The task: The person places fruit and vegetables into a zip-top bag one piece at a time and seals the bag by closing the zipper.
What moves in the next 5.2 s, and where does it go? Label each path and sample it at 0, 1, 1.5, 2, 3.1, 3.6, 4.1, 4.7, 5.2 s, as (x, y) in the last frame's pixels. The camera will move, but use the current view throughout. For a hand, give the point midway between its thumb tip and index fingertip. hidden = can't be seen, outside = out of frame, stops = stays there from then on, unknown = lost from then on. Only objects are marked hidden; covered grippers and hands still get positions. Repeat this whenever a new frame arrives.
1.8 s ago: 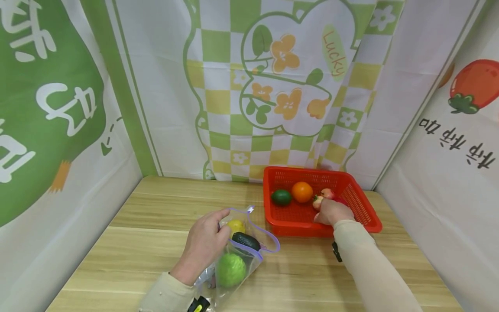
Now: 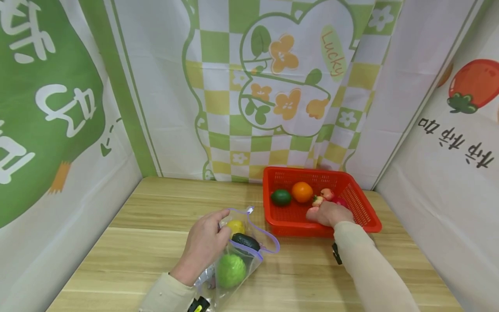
clear zip-top bag with purple zipper: (236, 257) (236, 257) (236, 257) (233, 259) (231, 255) (231, 251) (232, 248) (231, 245) (232, 242)
pink peach: (314, 214) (290, 201) (268, 212) (248, 226) (228, 249) (224, 244) (221, 244) (219, 243) (220, 240)
left hand: (222, 217) (221, 217) (222, 218) (222, 218) (222, 216) (222, 211) (221, 207) (223, 203) (222, 199)
right hand: (310, 217) (282, 195) (259, 204) (239, 216) (237, 222) (249, 215) (296, 198) (321, 218) (329, 219)

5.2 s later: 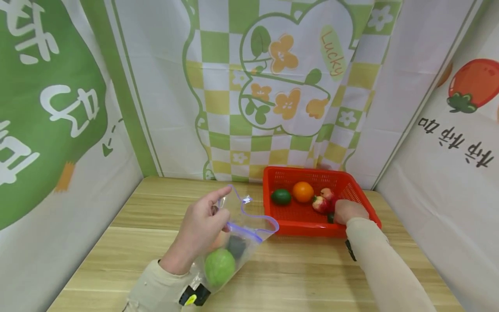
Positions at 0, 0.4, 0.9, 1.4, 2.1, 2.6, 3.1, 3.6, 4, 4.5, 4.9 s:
pink peach: (220, 239) (220, 239) (217, 244) (213, 247) (214, 248) (213, 249) (214, 249) (212, 250) stops
dark green avocado: (333, 218) (333, 217) (331, 216) (328, 212) (320, 190) (301, 187) (280, 192) (253, 210) (246, 217) (243, 215) (239, 215)
right hand: (328, 219) (329, 218) (323, 221) (320, 218) (312, 195) (292, 189) (271, 192) (247, 208) (242, 215) (241, 212) (237, 211)

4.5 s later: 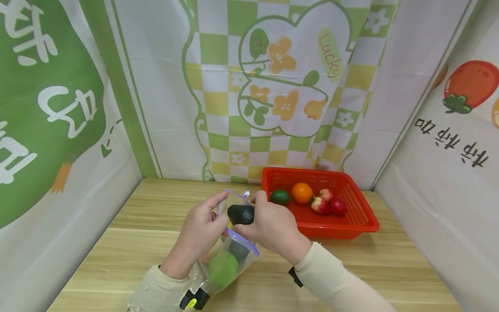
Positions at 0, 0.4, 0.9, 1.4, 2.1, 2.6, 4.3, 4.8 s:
dark green avocado: (242, 215) (239, 215) (232, 235) stops
right hand: (240, 212) (236, 212) (240, 213) (238, 208) (262, 183) (275, 183) (272, 198) (274, 202)

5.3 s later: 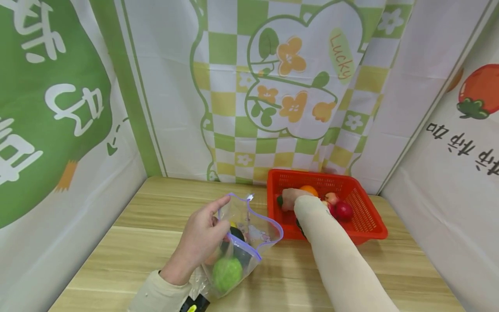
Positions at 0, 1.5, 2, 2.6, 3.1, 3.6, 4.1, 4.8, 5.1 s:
green lime: (281, 201) hidden hidden (300, 219) (290, 196) (278, 188) (257, 203) (242, 226) (240, 227)

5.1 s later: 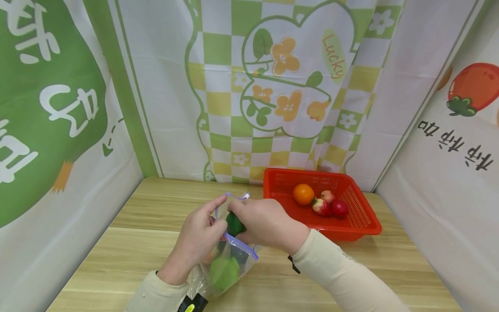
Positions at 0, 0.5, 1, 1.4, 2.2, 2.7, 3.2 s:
right hand: (230, 223) (229, 213) (234, 208) (231, 208) (272, 177) (294, 181) (297, 186)

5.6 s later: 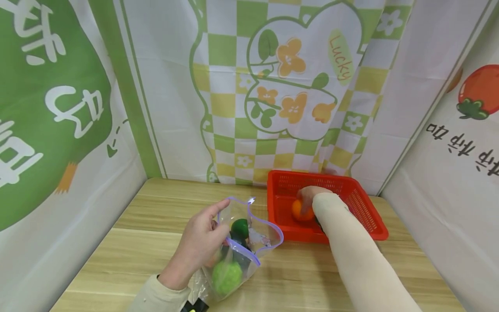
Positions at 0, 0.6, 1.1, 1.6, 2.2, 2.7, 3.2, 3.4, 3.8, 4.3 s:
orange: (302, 210) (302, 217) (304, 217) (296, 198) (281, 186) (268, 190) (253, 207) (246, 215) (238, 225) (231, 220)
right hand: (291, 205) (292, 212) (295, 216) (287, 198) (271, 185) (258, 189) (244, 204) (238, 212) (230, 221) (231, 216)

